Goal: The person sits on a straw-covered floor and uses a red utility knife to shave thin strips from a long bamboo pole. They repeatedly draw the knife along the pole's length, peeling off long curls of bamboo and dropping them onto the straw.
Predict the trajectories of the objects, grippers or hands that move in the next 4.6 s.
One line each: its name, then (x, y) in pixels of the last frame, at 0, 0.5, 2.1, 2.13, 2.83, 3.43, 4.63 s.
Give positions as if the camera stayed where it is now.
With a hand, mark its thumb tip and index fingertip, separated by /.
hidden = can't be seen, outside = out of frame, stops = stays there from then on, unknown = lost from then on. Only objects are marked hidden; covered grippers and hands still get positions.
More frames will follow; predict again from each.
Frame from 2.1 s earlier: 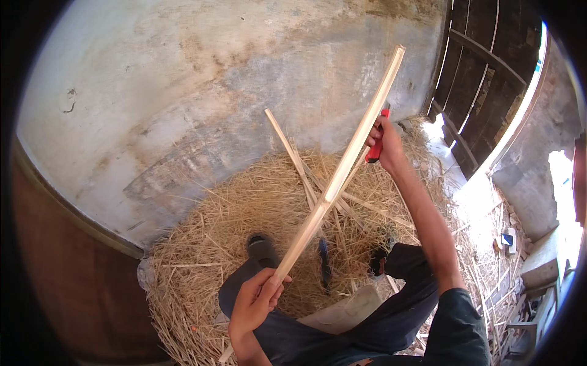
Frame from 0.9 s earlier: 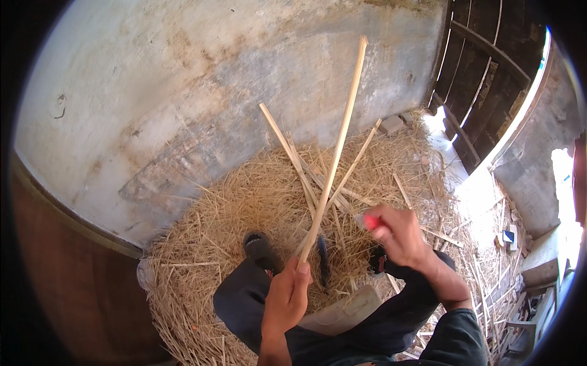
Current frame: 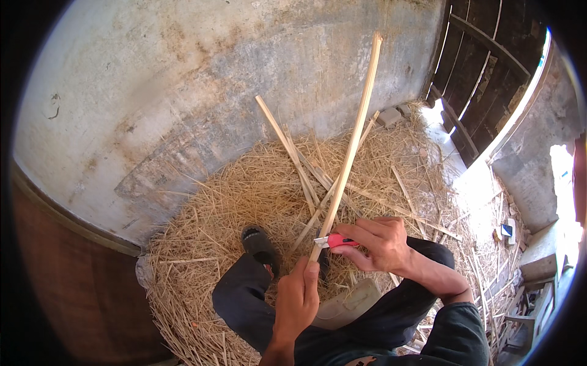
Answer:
long bamboo strip: (349, 160) (347, 172) (358, 174) (361, 181) (361, 180) (363, 184) (365, 213)
red utility knife: (339, 241) (348, 221) (352, 233) (367, 214) (348, 256) (355, 237) (413, 169)
left hand: (312, 261)/(313, 276) (311, 273)/(313, 284) (316, 278)/(315, 287) (317, 283)/(317, 291) (316, 283)/(316, 289) (317, 286)/(314, 293) (305, 302)/(306, 312)
right hand: (336, 250)/(339, 230) (348, 219)/(350, 205) (348, 241)/(354, 226) (361, 223)/(365, 210) (340, 265)/(346, 248) (353, 244)/(360, 227) (418, 149)/(401, 164)

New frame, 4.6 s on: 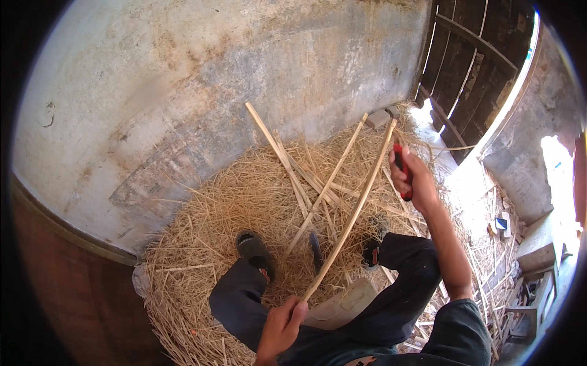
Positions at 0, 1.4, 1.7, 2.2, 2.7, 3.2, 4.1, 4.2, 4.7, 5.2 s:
long bamboo strip: (356, 212) (351, 196) (357, 216) (359, 220) (337, 213) (336, 221) (327, 222) (323, 210) (348, 181) (346, 179)
red utility knife: (401, 167) (364, 203) (391, 158) (408, 167) (404, 139) (385, 148) (406, 141) (396, 139) (339, 257) (335, 258)
left hand: (301, 303)/(302, 312) (310, 290)/(308, 299) (311, 305)/(308, 311) (309, 306)/(304, 315) (304, 296)/(298, 302) (301, 303)/(294, 306) (280, 300)/(278, 314) (280, 295)/(281, 310) (300, 278)/(310, 297) (312, 281)/(309, 291)
right hand: (405, 147)/(388, 163) (357, 218)/(361, 205) (384, 166)/(387, 161) (412, 143)/(396, 157) (392, 140)/(396, 122) (373, 149)/(376, 146) (395, 142)/(399, 134) (394, 144)/(394, 139) (335, 269)/(336, 249) (333, 269)/(336, 248)

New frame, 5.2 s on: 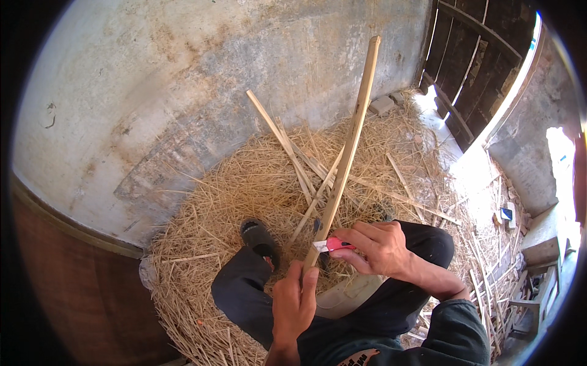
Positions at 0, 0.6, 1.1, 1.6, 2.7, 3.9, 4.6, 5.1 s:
long bamboo strip: (347, 163) (345, 165) (365, 186) (366, 208) (349, 173) (361, 211) (355, 210) (352, 176)
red utility knife: (337, 243) (337, 241) (397, 166) (420, 125) (340, 248) (402, 166) (408, 164) (344, 245)
left hand: (314, 267)/(311, 278) (312, 269)/(308, 280) (318, 289)/(310, 297) (311, 302)/(306, 306) (310, 277)/(311, 289) (305, 304)/(301, 310) (303, 298)/(301, 308) (307, 271)/(314, 290)
right hand: (334, 255)/(337, 233) (338, 243)/(342, 225) (389, 170)/(393, 161) (413, 125)/(413, 121) (336, 258)/(340, 238) (396, 168)/(398, 157) (412, 143)/(396, 156) (339, 255)/(344, 237)

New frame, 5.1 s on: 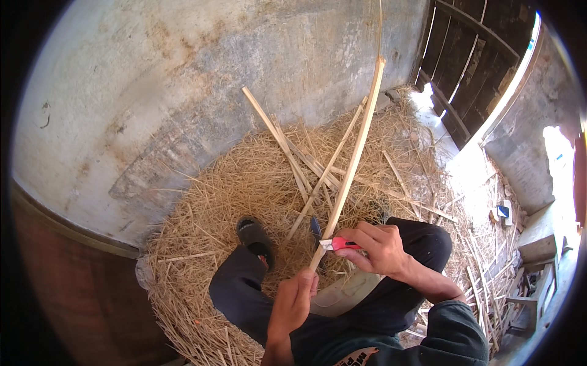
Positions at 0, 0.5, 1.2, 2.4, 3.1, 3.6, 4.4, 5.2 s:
long bamboo strip: (350, 174) (350, 169) (360, 202) (350, 173) (360, 209) (355, 213) (344, 190) (349, 182)
red utility knife: (343, 243) (340, 244) (391, 157) (341, 242) (397, 152) (401, 136) (368, 205) (347, 242)
left hand: (306, 270)/(313, 290) (308, 270)/(314, 288) (309, 295)/(315, 309) (308, 276)/(311, 290) (308, 302)/(307, 314) (302, 304)/(299, 317) (300, 274)/(316, 293) (304, 270)/(322, 286)
right hand: (338, 254)/(343, 235) (336, 253)/(341, 236) (388, 160)/(386, 153) (338, 251)/(343, 233) (392, 154)/(394, 148) (397, 137)/(397, 137) (364, 215)/(365, 201) (343, 254)/(347, 234)

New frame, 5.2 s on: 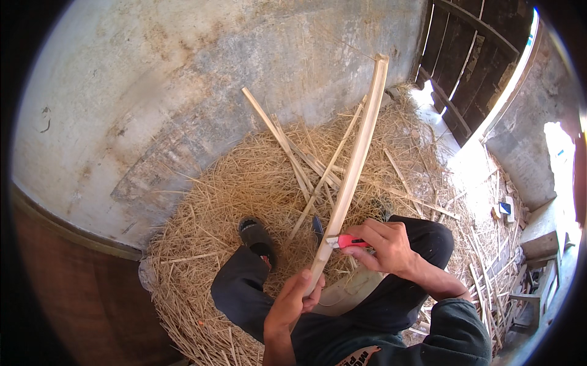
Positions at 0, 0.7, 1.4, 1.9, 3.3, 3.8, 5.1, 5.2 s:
long bamboo strip: (350, 181) (357, 172) (357, 163) (357, 164) (356, 166) (352, 170) stops
red utility knife: (349, 241) (340, 252) (342, 255) (344, 252) (342, 254) stops
left hand: (306, 269)/(324, 285) (316, 272)/(321, 280) (325, 270)/(322, 267) (326, 269)/(322, 271) (324, 272)/(317, 276) stops
right hand: (345, 253)/(349, 233) (338, 262)/(341, 242) (340, 265)/(344, 244) (341, 261)/(347, 241) (338, 266)/(342, 244) (338, 261)/(344, 241) (337, 266)/(342, 247) (337, 267)/(341, 247)

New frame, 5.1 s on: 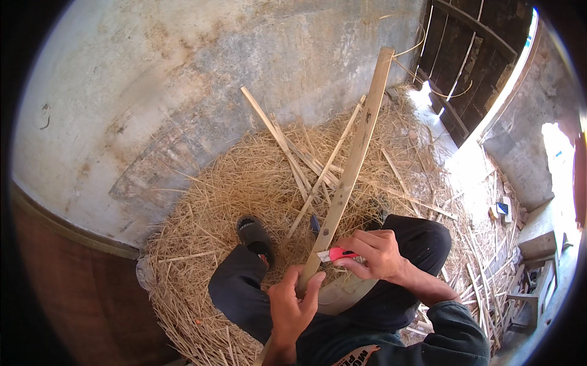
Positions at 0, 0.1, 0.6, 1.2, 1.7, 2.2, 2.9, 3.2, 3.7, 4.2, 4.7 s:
long bamboo strip: (352, 170) (351, 170) (351, 171) (363, 203) (360, 176) (357, 192) (350, 208) (340, 207) (333, 203) (328, 210) (312, 233)
red utility knife: (340, 254) (339, 254) (341, 249) (398, 187) (344, 254) (371, 206) (391, 133) (393, 158) (390, 122) (404, 135) (399, 155)
left hand: (321, 273)/(311, 275) (321, 271)/(311, 275) (320, 274)/(311, 277) (323, 293)/(316, 293) (325, 274)/(320, 277) (323, 283)/(316, 288) (309, 299)/(302, 307) (303, 288)/(294, 290) (291, 284)/(284, 287) (276, 292)/(269, 292) (245, 310)/(240, 310)
right hand: (335, 263)/(339, 244) (335, 264)/(339, 244) (337, 260)/(341, 240) (391, 192)/(392, 184) (339, 263)/(343, 244) (367, 210)/(370, 199) (394, 130)/(386, 134) (399, 134)/(379, 145) (378, 125)/(384, 105) (383, 137)/(380, 143) (386, 163)/(382, 176)

